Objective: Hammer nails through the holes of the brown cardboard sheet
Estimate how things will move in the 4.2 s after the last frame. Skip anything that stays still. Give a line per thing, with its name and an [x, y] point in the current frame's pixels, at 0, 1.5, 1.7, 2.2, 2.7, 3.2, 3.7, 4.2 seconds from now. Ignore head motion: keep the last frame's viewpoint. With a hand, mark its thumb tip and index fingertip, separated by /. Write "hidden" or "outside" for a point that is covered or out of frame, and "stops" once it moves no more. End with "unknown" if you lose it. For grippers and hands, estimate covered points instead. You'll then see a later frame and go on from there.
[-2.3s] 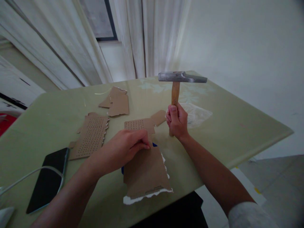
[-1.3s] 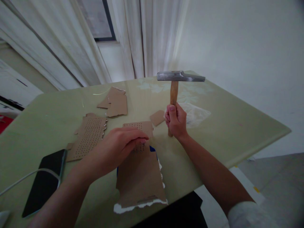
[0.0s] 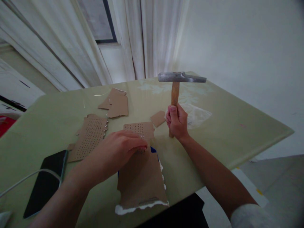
hammer with wooden handle: [175, 96] [175, 96] [175, 96] [175, 96] [176, 96] [175, 99] [175, 151] [173, 145]

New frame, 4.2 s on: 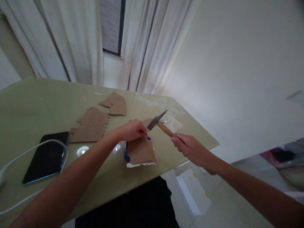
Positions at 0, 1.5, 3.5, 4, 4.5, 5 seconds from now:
hammer with wooden handle: [166, 130] [165, 133] [168, 127] [167, 131] [168, 121] [162, 108]
left hand: [144, 136]/[146, 140] [145, 135]/[143, 138] [145, 137]/[142, 140] [144, 133]/[144, 135] [137, 122]/[134, 126] [136, 118]/[133, 121]
right hand: [169, 138]/[177, 148] [170, 140]/[177, 151] [170, 136]/[177, 146] [170, 137]/[175, 149] [166, 124]/[166, 133] [161, 111]/[158, 119]

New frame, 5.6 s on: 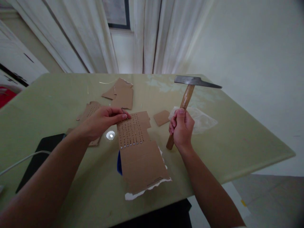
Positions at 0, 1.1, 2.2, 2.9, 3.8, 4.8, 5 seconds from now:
small metal nail: hidden [134, 116] [141, 132] [142, 133] [137, 121] [144, 131] [143, 132]
left hand: [131, 117]/[130, 119] [136, 117]/[134, 119] [146, 136]/[147, 142] [146, 137]/[147, 142] [143, 126]/[147, 124] [146, 135]/[145, 136] [146, 135]/[145, 137]

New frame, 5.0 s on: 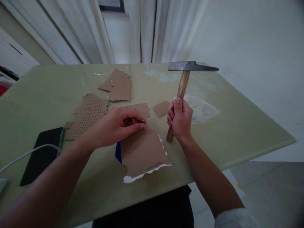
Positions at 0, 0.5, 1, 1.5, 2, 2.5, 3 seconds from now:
hammer with wooden handle: [183, 87] [174, 90] [178, 124] [177, 122] [175, 126] [176, 127] [174, 129]
right hand: [178, 95]/[174, 109] [173, 97]/[172, 111] [189, 140]/[206, 157] [184, 142]/[201, 162] [182, 142]/[196, 160] [185, 144]/[200, 161] [181, 146]/[196, 162]

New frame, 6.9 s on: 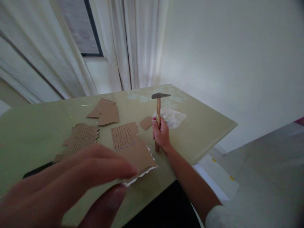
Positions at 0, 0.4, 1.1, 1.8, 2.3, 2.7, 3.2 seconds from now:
hammer with wooden handle: [159, 118] [155, 122] [153, 128] [153, 133] [170, 164] stops
perforated brown cardboard sheet with red back and torn white edge: [130, 149] [130, 143] [131, 142] [95, 149] [117, 184] outside outside

